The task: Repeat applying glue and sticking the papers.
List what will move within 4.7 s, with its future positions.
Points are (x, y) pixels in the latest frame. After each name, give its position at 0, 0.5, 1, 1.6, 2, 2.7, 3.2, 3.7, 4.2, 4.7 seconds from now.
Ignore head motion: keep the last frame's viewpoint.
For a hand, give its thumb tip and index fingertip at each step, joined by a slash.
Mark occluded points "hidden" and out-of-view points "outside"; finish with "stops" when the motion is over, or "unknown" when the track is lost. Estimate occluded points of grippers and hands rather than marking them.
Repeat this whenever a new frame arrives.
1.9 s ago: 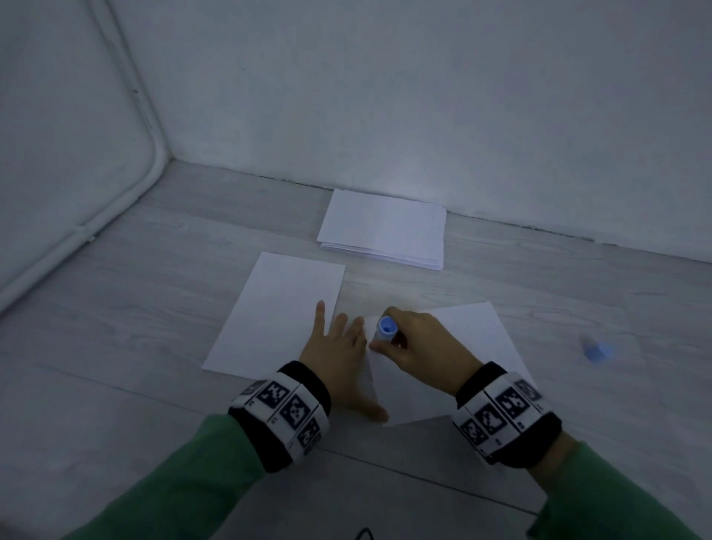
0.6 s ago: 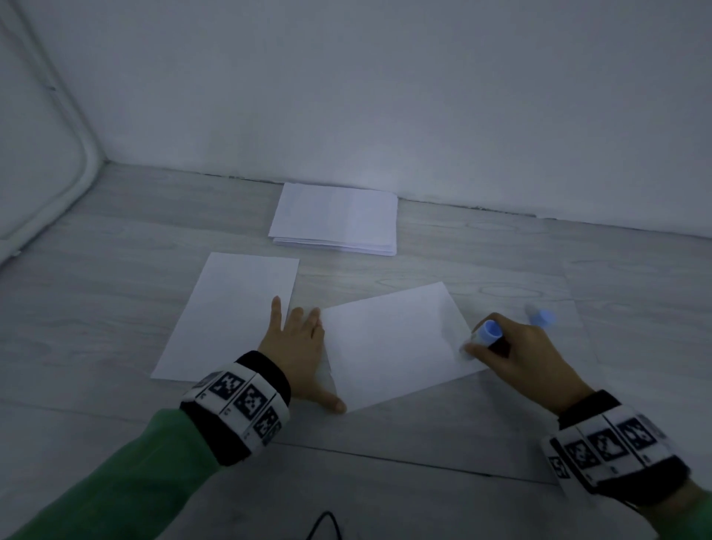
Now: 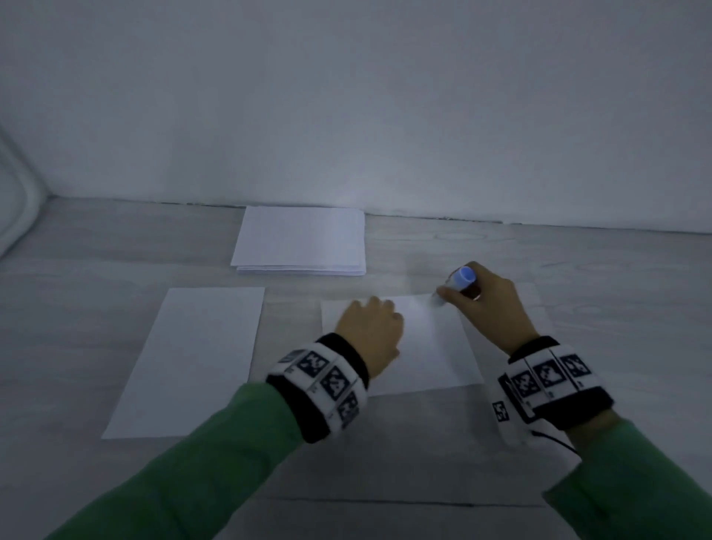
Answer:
glue stick: (457, 282) (458, 284) (460, 300) (514, 331) (500, 335) stops
white paper sheet: (403, 343) (392, 352) (391, 358) (387, 350) (365, 350) stops
white paper sheet: (191, 357) (191, 357) (191, 357) (191, 357) (191, 357) (191, 357) (200, 367) (219, 301) (366, 332) (366, 342)
left hand: (401, 345)/(394, 316) (427, 374)/(430, 334) (429, 374)/(432, 333) (421, 377)/(427, 336) (395, 356)/(409, 328) (249, 438)/(199, 347) (249, 432)/(227, 367) (187, 316)/(205, 295) (297, 315)/(296, 315) (296, 321)/(289, 329)
right hand: (441, 289)/(457, 290) (442, 292)/(458, 292) (445, 311)/(464, 310) (502, 338)/(511, 328) (489, 344)/(502, 331) (478, 336)/(525, 274) (335, 387)/(334, 341) (325, 355)/(356, 283) (433, 329)/(428, 338) (442, 339)/(447, 350)

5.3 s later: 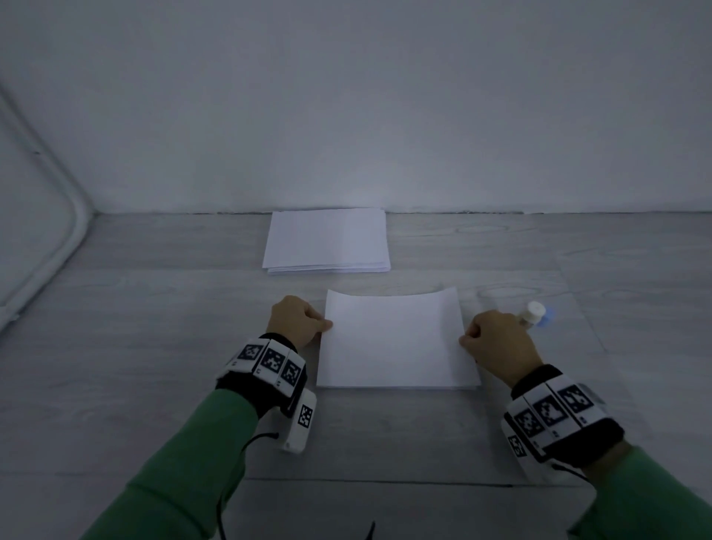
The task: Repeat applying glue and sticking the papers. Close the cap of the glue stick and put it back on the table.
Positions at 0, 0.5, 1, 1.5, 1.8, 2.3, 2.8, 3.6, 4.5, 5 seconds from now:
white paper sheet: (397, 340) (396, 341) (396, 341) (396, 341) (395, 340) (335, 239) (337, 246) hidden hidden hidden
stack of white paper: (327, 239) (327, 239) (327, 239) (327, 239) (327, 239) (327, 239) (327, 239) (340, 322) (342, 315) (346, 313)
left hand: (331, 320)/(322, 325) (340, 323)/(323, 301) (375, 377)/(367, 307) (336, 315)/(321, 312) (340, 332)/(336, 332) (277, 237)/(272, 230) (284, 234)/(285, 236) (291, 307)/(293, 290) (277, 271)/(273, 256) (281, 319)/(277, 284)
right hand: (467, 333)/(474, 346) (436, 334)/(448, 297) (408, 367)/(428, 300) (408, 367)/(430, 301) (406, 366)/(429, 301) (385, 238)/(383, 232) (374, 237)/(383, 235) (398, 316)/(418, 293) (403, 314)/(403, 288) (412, 317)/(403, 286)

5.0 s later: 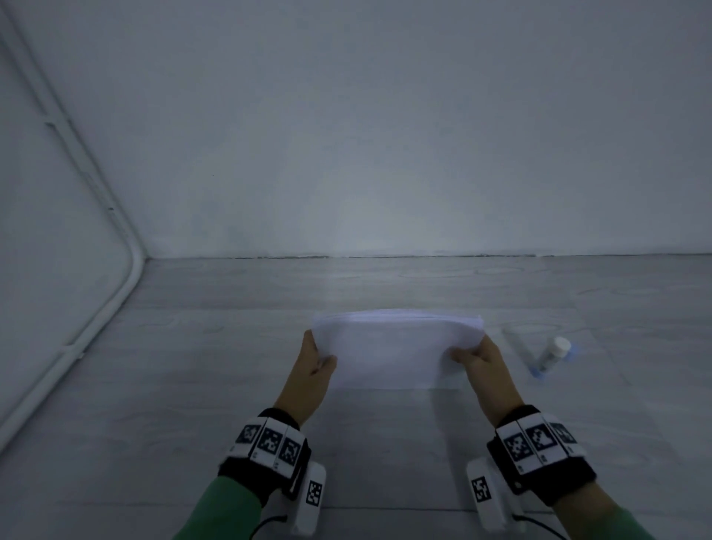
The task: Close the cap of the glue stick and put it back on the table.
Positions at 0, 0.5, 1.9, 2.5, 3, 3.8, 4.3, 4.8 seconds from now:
glue stick: (552, 355) (552, 355) (395, 326) (398, 324) (396, 327) (400, 345) (400, 338) (391, 330)
blue glue stick cap: (573, 353) (573, 353) (573, 353) (573, 353) (573, 353) (516, 328) (437, 300) (438, 305)
stack of white paper: (397, 349) (384, 374) (387, 366) stops
left hand: (333, 354)/(330, 322) (328, 369)/(311, 334) (389, 316)/(400, 298) (396, 313)/(402, 309) (403, 311)/(397, 320) (405, 327)/(411, 334) (408, 337)/(407, 321) (395, 327)/(402, 316)
right hand: (451, 351)/(444, 324) (437, 358)/(453, 320) (417, 333)/(381, 339) (414, 348)/(412, 344) (403, 362)/(428, 346) (507, 332)/(507, 327) (444, 305)/(439, 296) (438, 314)/(428, 297)

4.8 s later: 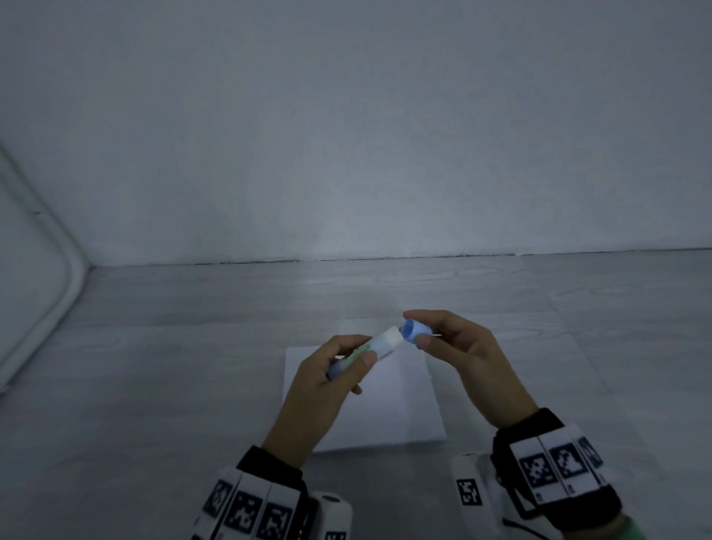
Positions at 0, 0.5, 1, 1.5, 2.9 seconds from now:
glue stick: (365, 353) (373, 351) (380, 339) (396, 372) (455, 348)
blue glue stick cap: (416, 331) (417, 335) (424, 331) (431, 370) (463, 332)
left hand: (369, 353)/(376, 340) (375, 345)/(386, 343) (387, 335)/(394, 338) (408, 373)/(400, 367) (355, 432)/(341, 361)
right hand: (417, 338)/(406, 318) (420, 349)/(408, 325) (427, 348)/(415, 322) (424, 371)/(411, 360) (443, 348)/(454, 338)

